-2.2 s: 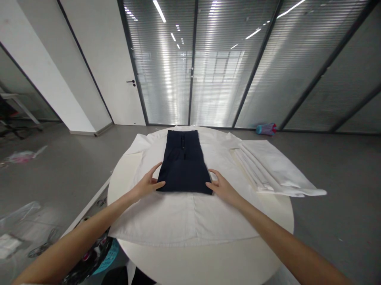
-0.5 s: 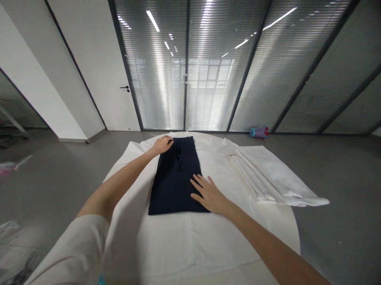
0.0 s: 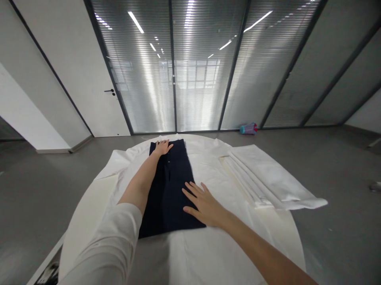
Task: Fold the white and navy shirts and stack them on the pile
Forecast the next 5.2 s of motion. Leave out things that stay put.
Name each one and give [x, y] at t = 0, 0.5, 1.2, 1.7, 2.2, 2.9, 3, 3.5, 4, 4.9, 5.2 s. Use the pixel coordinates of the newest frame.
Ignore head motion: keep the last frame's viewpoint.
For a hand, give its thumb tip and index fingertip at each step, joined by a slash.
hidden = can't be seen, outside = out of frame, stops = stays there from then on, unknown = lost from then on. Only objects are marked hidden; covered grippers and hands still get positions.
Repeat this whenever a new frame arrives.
navy shirt: [171, 188] [168, 187] [169, 191] [169, 191] [171, 191] [170, 191] [170, 192] [172, 190] [170, 187] [170, 211] [171, 208]
left hand: [172, 145]/[169, 141] [173, 146]/[171, 141] [148, 161]/[143, 160] [154, 174]/[156, 165] [154, 177]/[156, 173] [155, 170]/[154, 167] [156, 170]/[155, 164] [153, 162]/[148, 155] [147, 158]/[146, 156] [169, 200]/[171, 182] [161, 211]/[161, 187]
right hand: [183, 208]/[182, 189] [183, 209]/[182, 190] [187, 164]/[193, 160] [178, 173]/[181, 162] [185, 175]/[182, 168] [182, 170]/[182, 162] [179, 171]/[179, 161] [183, 161]/[190, 160] [184, 160]/[186, 151] [166, 203]/[168, 183] [179, 207]/[181, 184]

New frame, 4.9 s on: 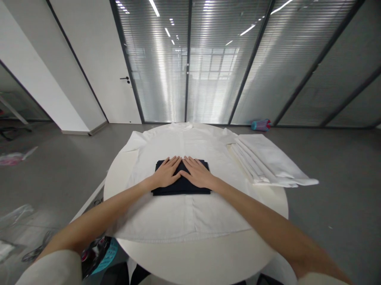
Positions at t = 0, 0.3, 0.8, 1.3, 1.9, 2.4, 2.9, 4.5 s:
navy shirt: [182, 178] [182, 177] [181, 177] [188, 168] [285, 141] [283, 158] [269, 160] [272, 153]
left hand: [182, 170]/[183, 158] [175, 177]/[175, 161] [166, 168]/[161, 159] [163, 165]/[165, 143] [264, 119]/[264, 116] [274, 138]/[275, 138] [263, 160]/[265, 151] [270, 180]/[256, 150]
right hand: [180, 171]/[181, 158] [189, 176]/[191, 161] [198, 161]/[200, 161] [214, 161]/[214, 152] [318, 150]/[322, 151] [290, 143]/[284, 144] [255, 144]/[256, 140] [272, 143]/[272, 150]

